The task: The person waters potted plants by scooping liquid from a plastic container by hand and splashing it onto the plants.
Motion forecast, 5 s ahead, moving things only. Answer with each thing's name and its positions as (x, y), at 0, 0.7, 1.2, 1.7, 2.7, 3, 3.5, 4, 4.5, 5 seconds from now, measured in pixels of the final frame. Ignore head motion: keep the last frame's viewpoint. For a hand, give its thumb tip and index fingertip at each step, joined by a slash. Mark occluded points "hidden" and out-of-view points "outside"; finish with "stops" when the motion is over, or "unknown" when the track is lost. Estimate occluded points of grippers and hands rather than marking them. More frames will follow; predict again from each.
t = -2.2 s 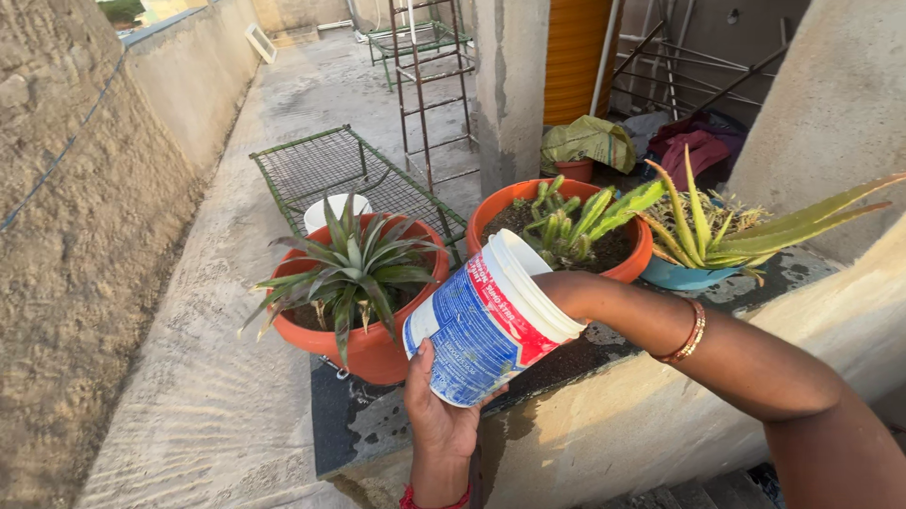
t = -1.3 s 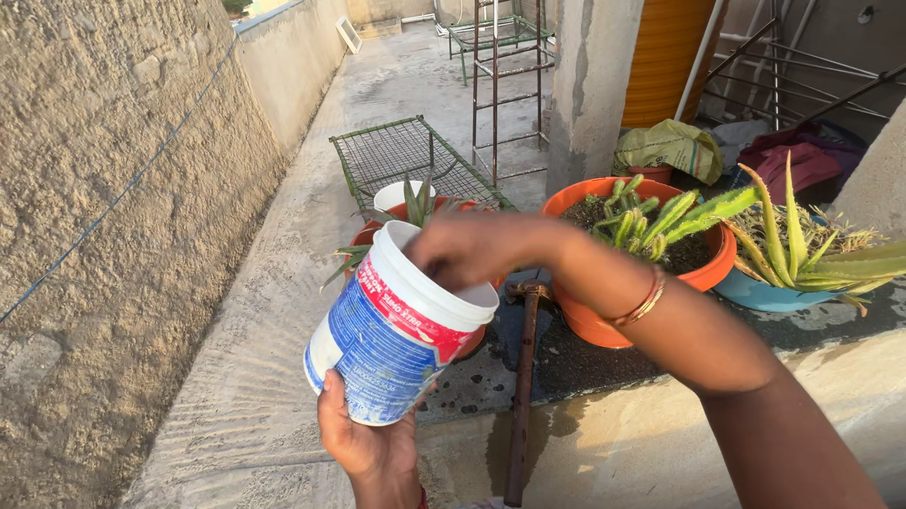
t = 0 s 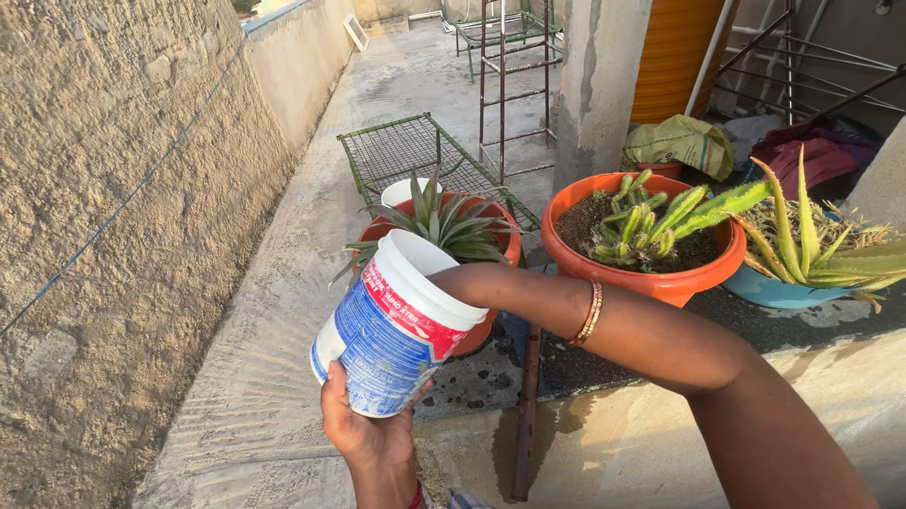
white plastic tub with blue and red label: (394, 327) (389, 333) (375, 337) (383, 338) (406, 334) (480, 316) (584, 267) (590, 259) (597, 263) (596, 256)
left hand: (328, 369)/(361, 334) (324, 375)/(355, 341) (312, 384)/(346, 349) (316, 380)/(352, 345) (337, 379)/(368, 340) (396, 347)/(429, 313) (507, 260)/(554, 258) (514, 254)/(558, 254) (518, 255)/(565, 259) (516, 244)/(566, 249)
right hand: (403, 276)/(378, 308) (402, 338)/(389, 335) (435, 228)/(426, 225) (430, 229)/(421, 225) (465, 285)/(452, 281) (506, 323)/(496, 321) (681, 238)/(663, 228) (706, 191)/(696, 181) (643, 262)/(616, 237) (631, 267)/(603, 241)

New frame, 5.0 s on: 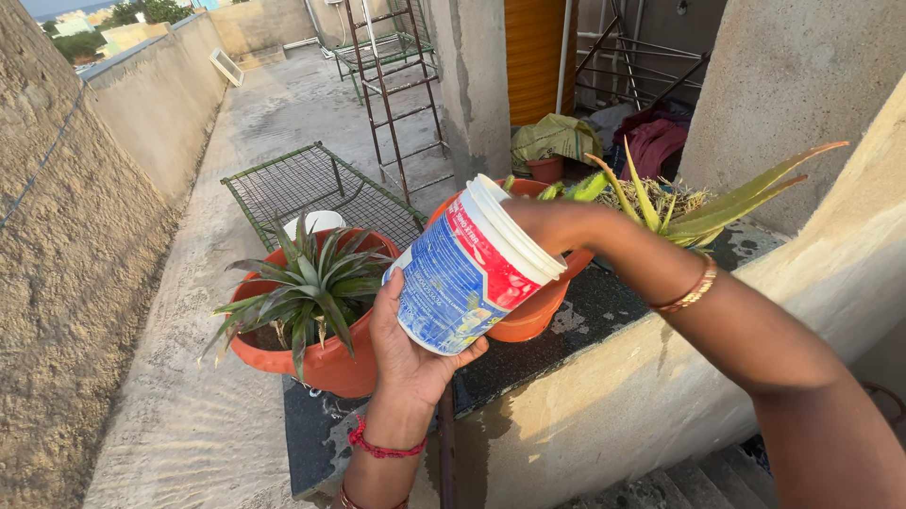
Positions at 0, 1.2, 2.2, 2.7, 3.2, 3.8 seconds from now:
white plastic tub with blue and red label: (469, 267) (425, 260) (456, 255) (430, 268) (316, 255) (239, 288)
left hand: (390, 272)/(443, 266) (346, 270)/(398, 256) (372, 264)/(430, 257) (348, 277)/(402, 262) (200, 293)/(275, 259) (123, 321)/(192, 294)
right hand: (510, 269)/(482, 250) (535, 166)/(521, 160) (487, 268)/(465, 243) (538, 176)/(521, 168) (366, 157)/(355, 146) (294, 299)/(269, 289)

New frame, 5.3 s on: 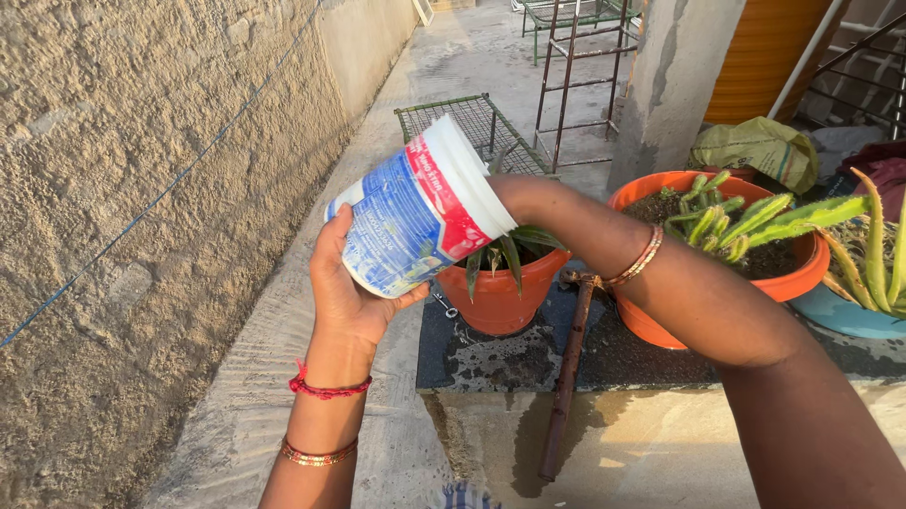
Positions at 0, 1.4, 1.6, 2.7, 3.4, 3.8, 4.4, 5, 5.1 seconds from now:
white plastic tub with blue and red label: (420, 209) (414, 219) (439, 208) (417, 162) (425, 126) (409, 107) (400, 149) (408, 117) (398, 119)
left hand: (338, 208)/(380, 207) (341, 222)/(380, 218) (366, 208)/(405, 209) (353, 142)/(400, 151) (374, 113)/(391, 93) (335, 104)/(386, 102) (334, 138)/(381, 140) (331, 108)/(387, 111) (321, 103)/(381, 109)
right hand: (447, 239)/(428, 218) (475, 199)/(454, 194) (457, 233)/(432, 211) (533, 156)/(525, 145) (562, 150)/(546, 137) (576, 122)/(565, 105) (557, 102)/(536, 98) (549, 110)/(535, 102) (552, 102)/(544, 95)

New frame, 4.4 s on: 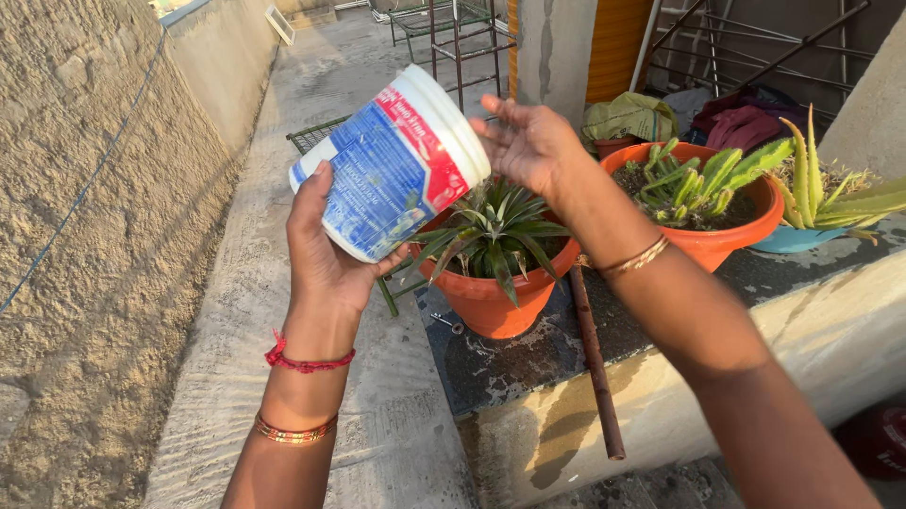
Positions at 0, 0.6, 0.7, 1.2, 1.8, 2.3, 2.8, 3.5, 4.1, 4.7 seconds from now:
white plastic tub with blue and red label: (389, 165) (395, 129) (385, 133) (386, 144) (365, 110) (350, 151) (397, 118) (381, 136) (387, 74) (330, 229)
left hand: (318, 164)/(361, 159) (312, 130)/(364, 126) (298, 127)/(358, 125) (314, 133)/(365, 134) (274, 106)/(337, 104) (267, 148)/(326, 142) (343, 121)/(321, 77) (316, 129)/(347, 112) (349, 75)/outside (251, 224)/(297, 218)
right hand: (518, 95)/(497, 93) (507, 104)/(493, 98) (507, 96)/(499, 90) (564, 91)/(556, 93) (509, 91)/(498, 86) (567, 88)/(566, 89) (516, 116)/(490, 95) (552, 113)/(541, 112) (515, 111)/(491, 92) (564, 99)/(557, 100)

